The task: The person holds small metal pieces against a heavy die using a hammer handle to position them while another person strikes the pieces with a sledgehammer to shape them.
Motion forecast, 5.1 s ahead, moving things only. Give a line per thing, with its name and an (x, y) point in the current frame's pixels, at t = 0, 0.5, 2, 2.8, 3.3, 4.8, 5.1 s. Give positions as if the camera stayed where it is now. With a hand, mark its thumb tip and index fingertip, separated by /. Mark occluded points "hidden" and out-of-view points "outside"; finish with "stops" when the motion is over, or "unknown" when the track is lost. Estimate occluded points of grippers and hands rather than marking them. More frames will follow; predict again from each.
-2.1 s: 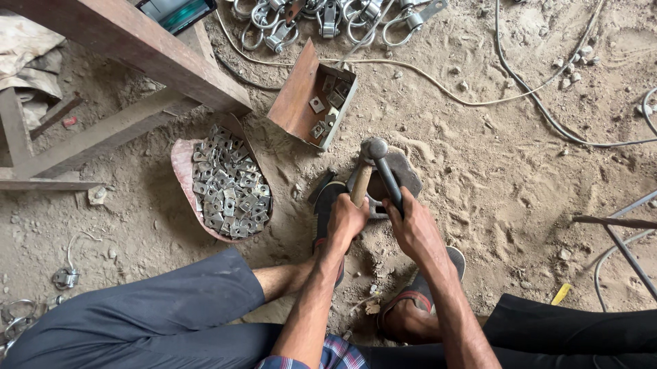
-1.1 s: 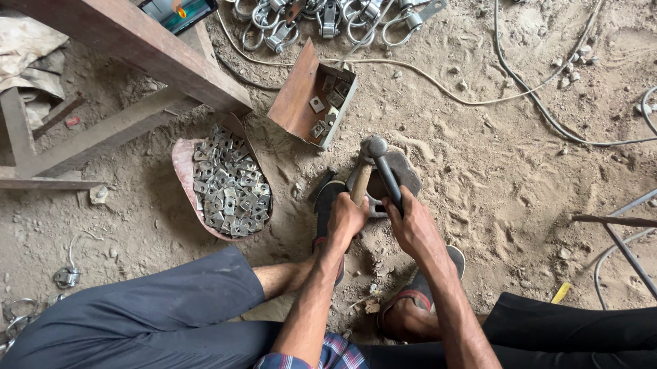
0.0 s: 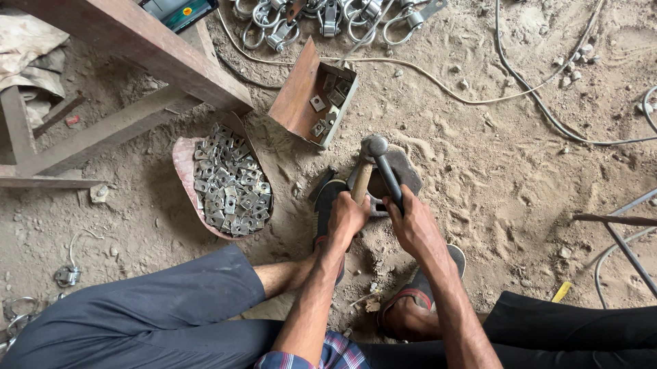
wooden-handled hammer: (361, 180) (361, 180) (361, 179) (367, 178) (359, 178) (352, 170) (359, 165)
metal-handled sledgehammer: (387, 174) (387, 174) (387, 174) (427, 177) (399, 165) (425, 155) (423, 155)
left hand: (366, 198)/(352, 202) (365, 196)/(351, 201) (364, 198)/(354, 203) (369, 197)/(354, 200) (367, 194)/(358, 200) (366, 181)/(350, 188) (372, 178)/(357, 187)
right hand: (389, 201)/(396, 203) (387, 201)/(395, 201) (387, 200)/(394, 203) (430, 211)/(421, 220) (411, 186)/(407, 217) (435, 177)/(424, 208) (434, 178)/(423, 209)

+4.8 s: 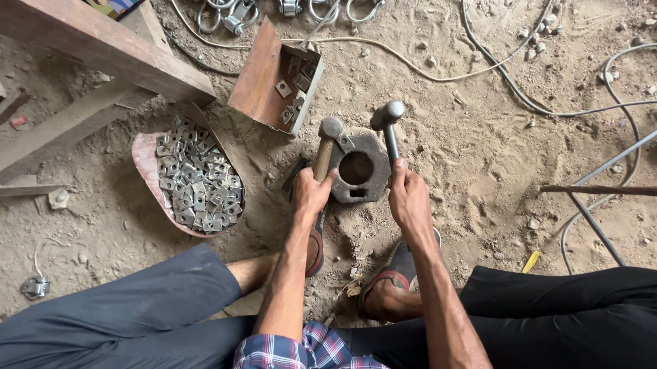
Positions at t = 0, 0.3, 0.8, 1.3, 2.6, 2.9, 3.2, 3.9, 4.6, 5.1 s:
wooden-handled hammer: (322, 160) (328, 155) (333, 156) (341, 168) (342, 170) (343, 170) (344, 169) (344, 171) (326, 167) (350, 192)
metal-handled sledgehammer: (391, 140) (390, 140) (393, 140) (391, 143) (362, 163) (365, 162) (366, 162) (410, 165) (390, 139) (419, 143)
left hand: (337, 170)/(322, 179) (343, 166)/(329, 177) (348, 166)/(332, 176) (355, 179)/(335, 188) (353, 184)/(345, 194) (352, 185)/(343, 193) (353, 185)/(343, 192) (354, 184)/(338, 190) (343, 180)/(336, 191) (363, 206)/(350, 221)
right hand: (402, 162)/(394, 194) (401, 163)/(393, 194) (402, 163)/(393, 194) (401, 164)/(391, 193) (372, 186)/(377, 209) (371, 182)/(377, 208) (372, 181)/(379, 210) (410, 201)/(393, 211) (409, 167)/(387, 199) (437, 158)/(409, 191)

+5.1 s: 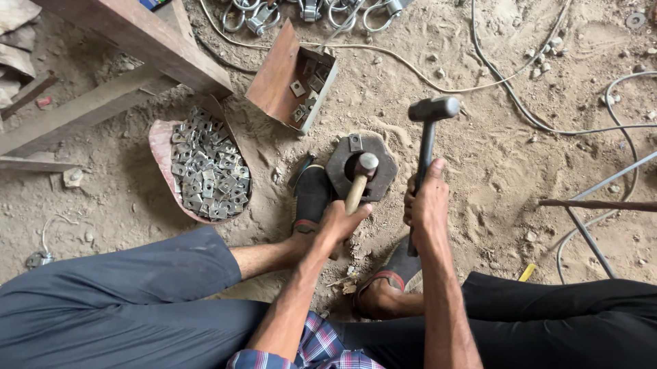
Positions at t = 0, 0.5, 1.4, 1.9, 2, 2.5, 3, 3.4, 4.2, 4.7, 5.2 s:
wooden-handled hammer: (356, 192) (352, 199) (352, 199) (352, 199) (352, 199) (354, 195) (354, 180) (334, 174) (348, 173) stops
metal-handled sledgehammer: (426, 147) (387, 160) (385, 159) (386, 159) (385, 158) (385, 161) (385, 156) (388, 156) (387, 156) (384, 152) (377, 165)
small square metal plate with hole: (355, 142) (355, 142) (335, 139) (347, 145) stops
left hand: (367, 206)/(354, 220) (341, 177)/(327, 152) (333, 143)/(331, 139) (350, 153)/(345, 148) (352, 158)/(347, 151) (363, 202)/(344, 189) (369, 191)/(357, 187) (353, 180)/(339, 180) (357, 180)/(343, 179) (357, 182)/(348, 184) (359, 181)/(353, 186)
right hand: (443, 161)/(414, 191) (395, 178)/(396, 203) (392, 179)/(393, 201) (391, 179)/(393, 201) (392, 179)/(393, 200) (391, 178)/(393, 201) (392, 174)/(397, 195) (396, 175)/(397, 198) (394, 176)/(395, 199) (396, 174)/(389, 202) (384, 186)/(378, 209)

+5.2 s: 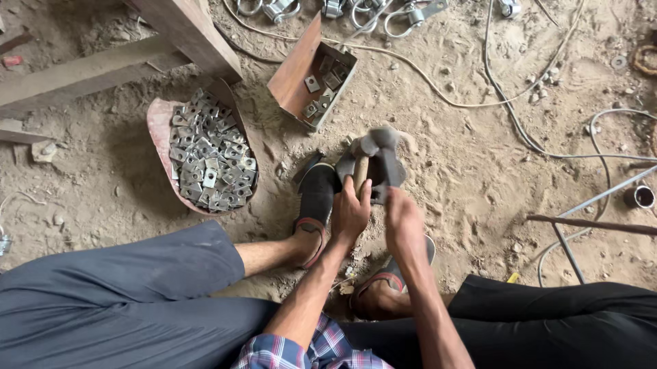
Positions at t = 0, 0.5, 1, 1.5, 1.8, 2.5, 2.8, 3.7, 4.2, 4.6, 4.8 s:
wooden-handled hammer: (359, 176) (371, 184) (365, 186) (364, 197) (364, 197) (364, 197) (364, 197) (364, 197) (365, 191) (371, 201) (377, 189)
metal-handled sledgehammer: (390, 166) (407, 151) (396, 156) stops
left hand: (367, 180)/(358, 185) (377, 188)/(367, 194) (371, 192)/(360, 194) (360, 158)/(352, 148) (351, 153)/(350, 138) (355, 143)/(352, 143) (355, 145)/(344, 140) (355, 155)/(339, 144) (373, 206)/(350, 197) (381, 217)/(369, 209) (379, 213)/(375, 203)
right hand: (398, 187)/(386, 209) (419, 178)/(399, 203) (408, 177)/(394, 206) (401, 181)/(390, 206) (401, 181)/(390, 205) (402, 179)/(391, 202) (401, 179)/(390, 202) (404, 178)/(390, 203) (402, 180)/(392, 203) (405, 179)/(396, 202) (406, 179)/(398, 199)

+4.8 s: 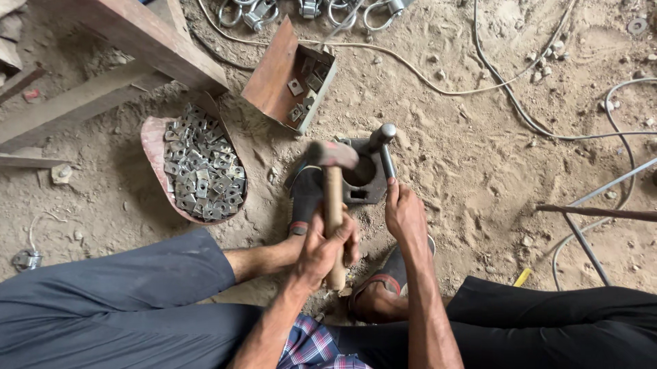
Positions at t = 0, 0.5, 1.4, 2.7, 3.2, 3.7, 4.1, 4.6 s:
wooden-handled hammer: (334, 202) (307, 194) (335, 168) (331, 166) (326, 162) (336, 172) stops
metal-handled sledgehammer: (386, 159) (383, 158) (382, 157) (367, 167) (350, 157) (425, 128) (346, 150) (376, 154)
left hand: (352, 222)/(350, 212) (325, 196)/(326, 199) (344, 174)/(331, 173) (335, 178)/(334, 179) (332, 177)/(325, 174) (340, 182)/(335, 177) (334, 180)/(329, 177) (342, 179)/(333, 173)
right hand: (395, 180)/(390, 201) (392, 182)/(391, 204) (390, 180)/(391, 200) (367, 187)/(370, 181) (359, 185)/(367, 202) (394, 193)/(388, 199) (358, 174)/(357, 203) (374, 186)/(370, 206)

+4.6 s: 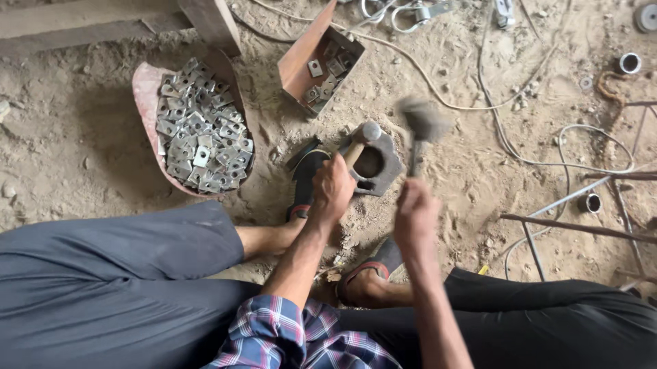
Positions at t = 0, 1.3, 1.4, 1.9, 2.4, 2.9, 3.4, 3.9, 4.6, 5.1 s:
wooden-handled hammer: (350, 158) (352, 193) stops
metal-handled sledgehammer: (418, 149) (398, 170) (399, 168) (401, 166) (397, 177) (394, 175) (390, 175) (387, 176) (378, 191) (408, 235)
small square metal plate with hole: hidden (343, 137) (341, 133) (328, 113) hidden hidden hidden hidden hidden hidden
small square metal plate with hole: hidden hidden hidden hidden hidden (184, 129) (232, 92) (368, 121) hidden hidden
left hand: (350, 170)/(342, 163) (353, 135)/(331, 121) (352, 135)/(333, 123) (332, 118)/(327, 113) (239, 135)/(212, 138) (197, 128)/(178, 132) (240, 88)/(233, 91) (384, 129)/(374, 115) (396, 176)/(394, 154) (389, 106)/(384, 81)
right hand: (413, 178)/(399, 197) (395, 197)/(384, 219) (396, 195)/(386, 217) (394, 194)/(385, 216) (390, 199)/(387, 211) (386, 197)/(385, 209) (379, 203)/(380, 210) (375, 213)/(387, 198) (362, 213)/(375, 214) (371, 275)/(378, 248)

